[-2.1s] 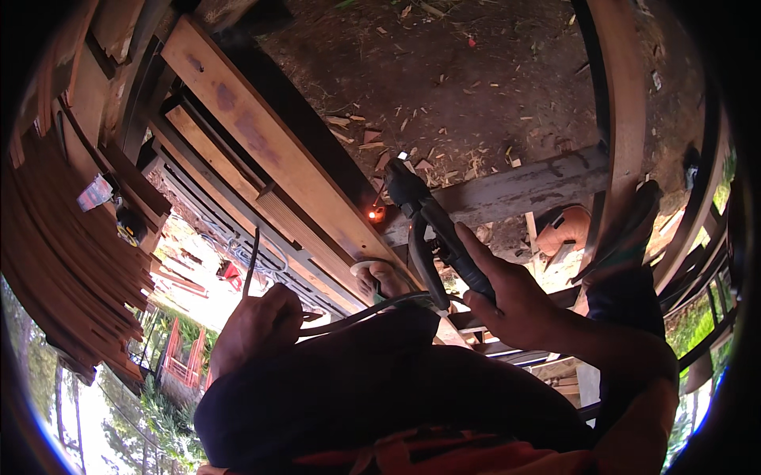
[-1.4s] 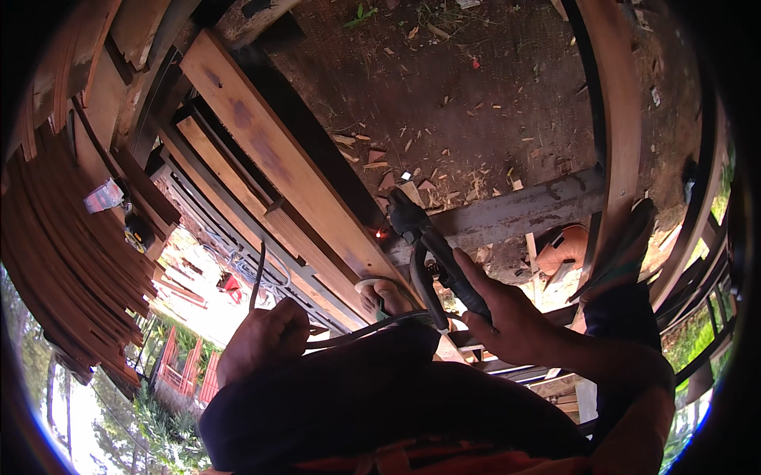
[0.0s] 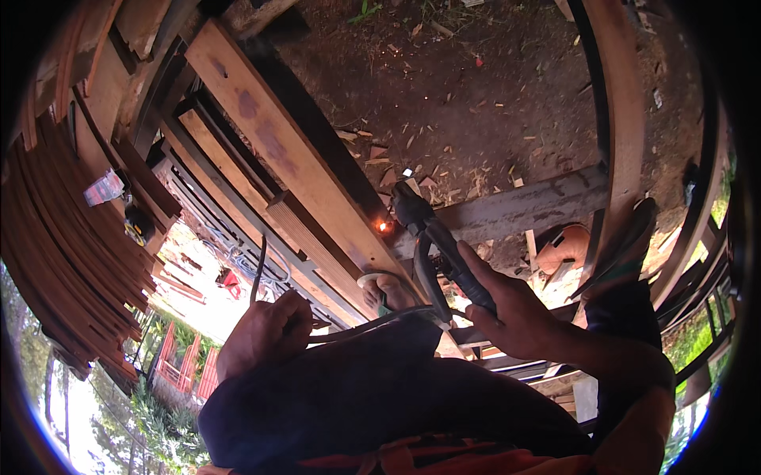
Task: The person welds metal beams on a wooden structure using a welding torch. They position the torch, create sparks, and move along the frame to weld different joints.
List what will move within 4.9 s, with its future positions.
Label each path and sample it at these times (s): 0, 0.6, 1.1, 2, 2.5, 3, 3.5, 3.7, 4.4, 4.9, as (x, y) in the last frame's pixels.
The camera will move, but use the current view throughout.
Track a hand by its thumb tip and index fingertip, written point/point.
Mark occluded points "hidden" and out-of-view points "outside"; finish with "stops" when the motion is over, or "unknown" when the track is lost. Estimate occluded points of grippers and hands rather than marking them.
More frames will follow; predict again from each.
short welding electrode stub: (389, 211) (390, 215) (390, 211) (392, 204) (386, 213) hidden hidden hidden (394, 192) (391, 205)

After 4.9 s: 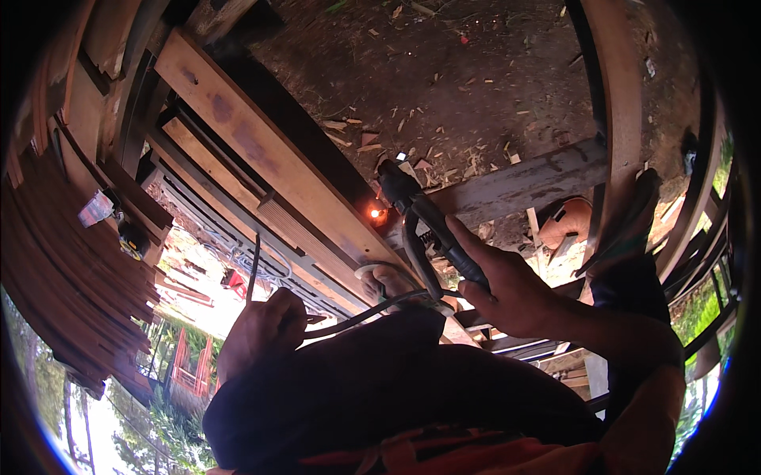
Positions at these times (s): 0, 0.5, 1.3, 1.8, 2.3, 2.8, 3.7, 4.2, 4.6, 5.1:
black welding electrode holder: (428, 218) (422, 225) (415, 230) (448, 212) (440, 230) (422, 238) (417, 243) (427, 218) (489, 185) (293, 212)
blue welding cable: (363, 316) (364, 315) (363, 317) (392, 314) (388, 316) (377, 316) (363, 323) (372, 313) (380, 274) (419, 246)
short welding electrode stub: (379, 194) (376, 202) (378, 180) (379, 165) (381, 201) hidden hidden hidden (355, 115) (230, 220)
left hand: (301, 321)/(297, 321) (300, 319)/(297, 319) (299, 315)/(298, 315) (309, 328)/(308, 328) (302, 321)/(302, 319) (303, 322)/(301, 323) (303, 315)/(300, 316) (314, 306)/(311, 305) (315, 292)/(316, 293) (348, 304)/(348, 308)
right hand: (466, 288)/(456, 213) (464, 293)/(449, 221) (461, 295)/(445, 225) (498, 285)/(482, 207) (485, 301)/(469, 228) (466, 306)/(453, 239) (457, 305)/(449, 238) (470, 292)/(471, 225) (529, 261)/(497, 207) (361, 279)/(334, 193)

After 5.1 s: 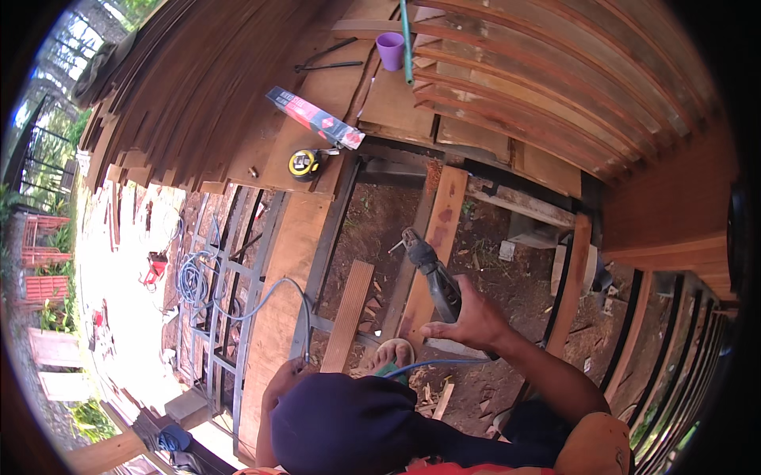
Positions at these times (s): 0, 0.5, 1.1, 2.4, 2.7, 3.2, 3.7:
black welding electrode holder: (436, 275) (444, 258) (479, 289) (454, 273) (472, 275) (497, 288) (488, 296)
blue welding cable: (404, 368) (408, 357) (436, 357) (445, 358) (450, 362) (422, 347) (432, 350)
long welding electrode rod: hidden hidden hidden hidden (400, 194) (375, 202) (408, 232)
left hand: (310, 373)/(308, 375) (317, 231)/(317, 231) (347, 140)/(351, 145) (345, 143)/(355, 142) (427, 221)/(430, 222) (425, 213)/(425, 225) (434, 234)/(436, 249)
right hand: (436, 327)/(454, 286) (442, 305)/(459, 261) (462, 334)/(488, 297) (441, 326)/(466, 297) (453, 326)/(477, 290) (470, 333)/(505, 296) (483, 329)/(509, 294)

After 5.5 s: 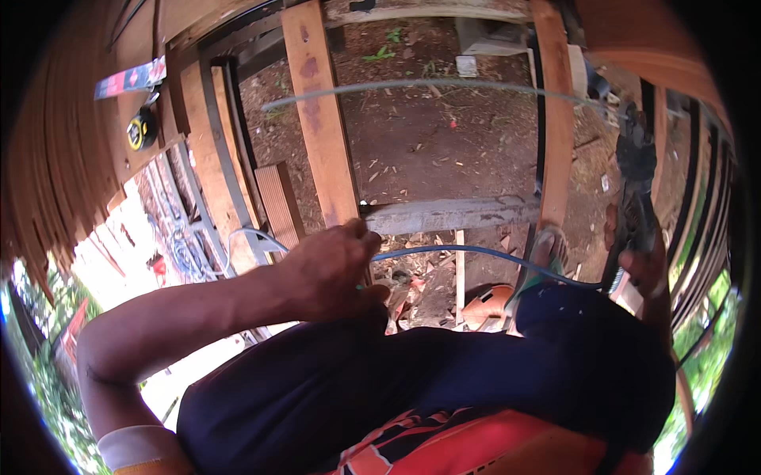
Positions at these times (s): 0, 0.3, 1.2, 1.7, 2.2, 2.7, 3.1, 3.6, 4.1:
black welding electrode holder: (635, 196) (615, 159) (605, 157) (562, 184) (512, 191) (524, 195) (523, 199) (516, 199) (526, 195)
blue welding cable: (422, 249) (434, 270) (451, 261) (469, 249) (444, 227) (439, 235) (440, 236) (424, 242) (445, 235)
long welding electrode rod: (446, 82) (495, 37) (454, 62) (471, 158) (427, 171) (435, 174) (434, 179) (433, 185) (437, 170)
left hand: (389, 277)/(376, 246) (482, 194)/(444, 183) (476, 202)/(433, 197) (449, 342)/(449, 323) (481, 356)/(477, 347) (475, 363)/(467, 352) (472, 363)/(463, 354) (477, 363)/(462, 352) (481, 362)/(473, 359)
right hand: (623, 261)/(619, 196) (635, 216)/(599, 173) (631, 196)/(590, 162) (575, 244)/(568, 157) (537, 251)/(521, 164) (547, 254)/(536, 169) (546, 259)/(532, 172) (542, 260)/(527, 174) (544, 250)/(537, 166)

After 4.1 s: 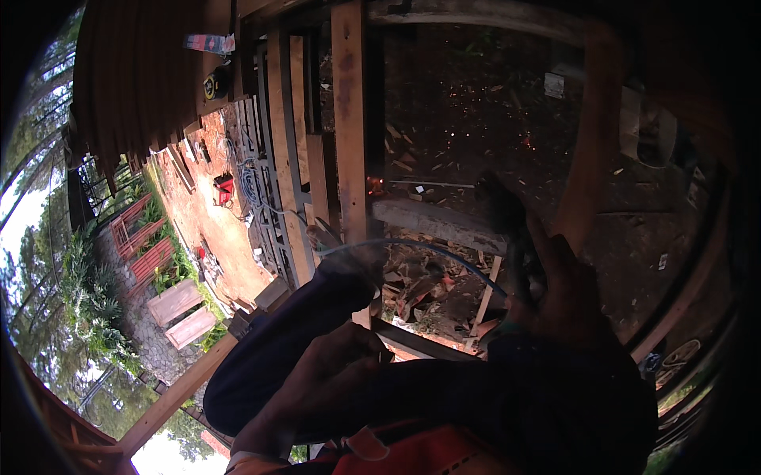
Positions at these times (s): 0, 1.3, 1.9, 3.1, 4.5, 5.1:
black welding electrode holder: (516, 237) (506, 246) (518, 236) (543, 241) (520, 245) (542, 230)
long welding electrode rod: (430, 183) (429, 197) (432, 184) (451, 179) (434, 195) (447, 157)
right hand: (518, 302)/(536, 212) (504, 311)/(521, 218) (507, 302)/(534, 209) (531, 304)/(563, 210) (519, 309)/(537, 218) (531, 294)/(561, 202)

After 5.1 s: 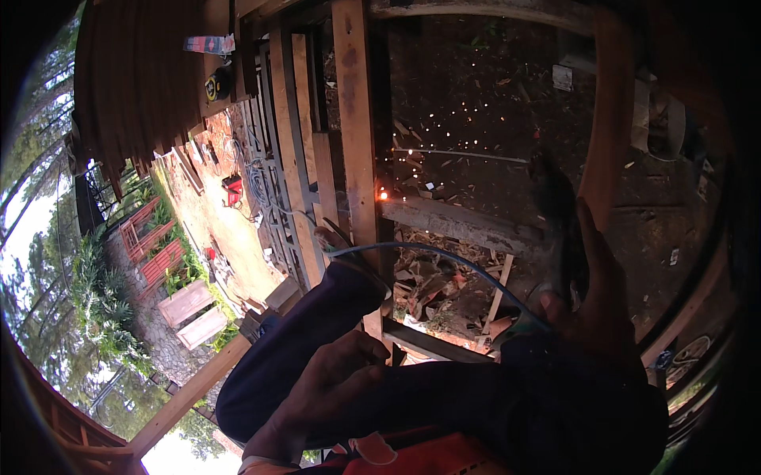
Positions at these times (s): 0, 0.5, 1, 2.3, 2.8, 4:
black welding electrode holder: (559, 228) (537, 238) (531, 237) (545, 226) (533, 241) (523, 244)
blue welding cable: (428, 248) (423, 248) (420, 247) (417, 242) (424, 245) (411, 245)
long welding electrode rod: (459, 153) (442, 186) (437, 190) (448, 158) (439, 189) (437, 192)
right hand: (547, 296)/(579, 199) (535, 309)/(558, 209) (529, 311)/(552, 210) (532, 296)/(560, 202) (529, 311)/(552, 212) (521, 310)/(541, 213)

